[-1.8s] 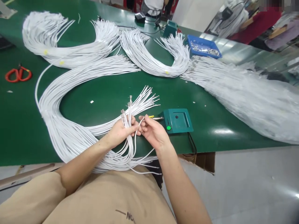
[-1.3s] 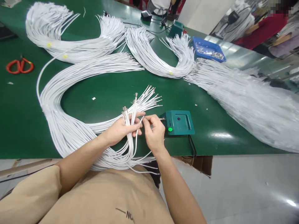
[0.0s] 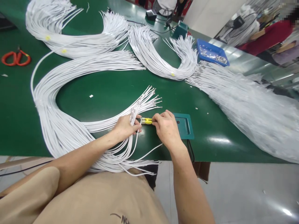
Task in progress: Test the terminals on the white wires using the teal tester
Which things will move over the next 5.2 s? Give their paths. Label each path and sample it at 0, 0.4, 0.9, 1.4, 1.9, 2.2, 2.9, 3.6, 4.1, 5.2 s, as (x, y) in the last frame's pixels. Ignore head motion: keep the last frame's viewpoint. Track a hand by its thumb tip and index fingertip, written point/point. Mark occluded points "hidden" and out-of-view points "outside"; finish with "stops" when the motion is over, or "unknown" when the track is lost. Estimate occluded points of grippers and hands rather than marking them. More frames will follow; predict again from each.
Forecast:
bunch of white wires: (130, 134) (128, 133) (126, 133) (124, 135) (125, 138) (126, 138) (127, 139) (126, 138) (126, 137) (129, 135)
left hand: (142, 126)/(141, 119) (139, 126)/(140, 117) (139, 123)/(139, 121) (139, 126)/(136, 123) (141, 129)/(131, 125) (140, 130)/(131, 127) (141, 128)/(132, 126) (140, 128)/(133, 124) (137, 127)/(137, 121) (144, 127)/(142, 117)
right hand: (155, 120)/(152, 122) (143, 132)/(140, 132) (134, 148)/(134, 152) (140, 120)/(140, 125) (156, 110)/(150, 111) (140, 118)/(142, 121) (148, 114)/(140, 120) (144, 120)/(140, 122) (142, 122)/(142, 126) (154, 122)/(152, 121)

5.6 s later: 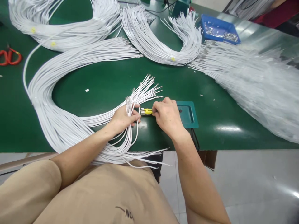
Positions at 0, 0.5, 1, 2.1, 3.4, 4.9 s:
bunch of white wires: (129, 126) (128, 126) (126, 129) (151, 146) (127, 135) (126, 126)
single white wire: hidden hidden hidden hidden (138, 132) (133, 125)
left hand: (143, 116)/(140, 108) (143, 117)/(140, 108) (139, 116)/(139, 113) (156, 146)/(154, 147) (144, 126)/(130, 122) (139, 116)/(139, 107)
right hand: (158, 112)/(154, 113) (149, 115)/(147, 116) (132, 142)/(132, 144) (176, 146)/(170, 143) (148, 117)/(145, 116) (152, 109)/(151, 110)

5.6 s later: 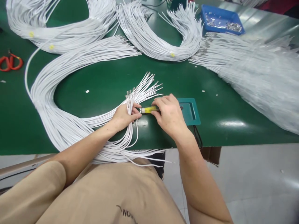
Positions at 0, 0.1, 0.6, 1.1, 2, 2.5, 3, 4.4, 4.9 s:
bunch of white wires: (130, 126) (129, 125) (128, 127) (130, 136) (124, 134) (125, 133) (124, 132) (125, 130) (127, 127)
single white wire: hidden hidden hidden (140, 122) (133, 130) (133, 128) (133, 127) (131, 126) (135, 123)
left hand: (142, 115)/(141, 107) (142, 115)/(140, 107) (140, 116)/(141, 112) (144, 125)/(142, 119) (140, 124)/(128, 118) (140, 122)/(129, 117) (140, 118)/(129, 116) (139, 119)/(140, 107) (141, 116)/(140, 107)
right hand: (156, 108)/(153, 107) (154, 108)/(152, 108) (134, 141)/(131, 143) (146, 110)/(145, 112) (137, 112)/(141, 113) (139, 108)/(142, 110) (141, 108)/(140, 115) (140, 113)/(138, 113) (152, 110)/(150, 107)

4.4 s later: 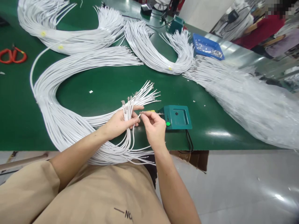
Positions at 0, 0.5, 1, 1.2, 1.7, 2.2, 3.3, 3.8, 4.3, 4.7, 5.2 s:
left hand: (142, 120)/(143, 109) (143, 118)/(142, 110) (144, 117)/(140, 110) (143, 117)/(141, 111) (142, 117)/(139, 109) (141, 119)/(140, 115) (146, 125)/(133, 121) (141, 123)/(133, 121) (142, 119)/(132, 118) (143, 120)/(132, 119) (141, 120)/(141, 108)
right hand: (143, 114)/(141, 115) (152, 114)/(150, 111) (155, 113)/(150, 112) (154, 113)/(150, 113) (139, 128)/(137, 130) (135, 148)/(135, 150) (156, 103)/(153, 104) (144, 111)/(144, 115) (145, 111)/(146, 120) (143, 106)/(141, 115) (141, 113)/(139, 114)

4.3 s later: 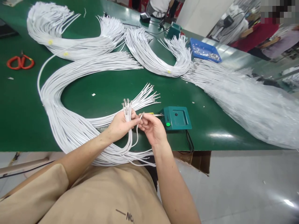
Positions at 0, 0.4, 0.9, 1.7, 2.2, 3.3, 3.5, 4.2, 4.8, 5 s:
single white wire: hidden hidden hidden hidden hidden (138, 123) (139, 127) stops
left hand: (143, 120)/(133, 118) (143, 120)/(133, 120) (142, 120)/(142, 109) (146, 119)/(143, 111) (145, 120)/(143, 113) (144, 126)/(143, 122) (146, 124)/(144, 122) (146, 124)/(141, 121) (146, 121)/(134, 120) (146, 122)/(135, 121)
right hand: (145, 112)/(146, 120) (143, 107)/(141, 116) (142, 114)/(140, 115) (156, 115)/(153, 117) (155, 113)/(153, 112) (145, 118)/(145, 117) (143, 116)/(143, 117) (146, 113)/(147, 115) (148, 112)/(143, 114) (147, 106)/(142, 114)

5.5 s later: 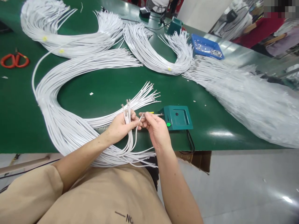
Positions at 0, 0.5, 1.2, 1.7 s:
left hand: (143, 121)/(134, 118) (141, 119)/(144, 112) (144, 118)/(141, 111) (143, 121)/(141, 112)
right hand: (145, 112)/(140, 114) (145, 117)/(143, 117) (157, 114)/(154, 116) (157, 113)/(153, 114)

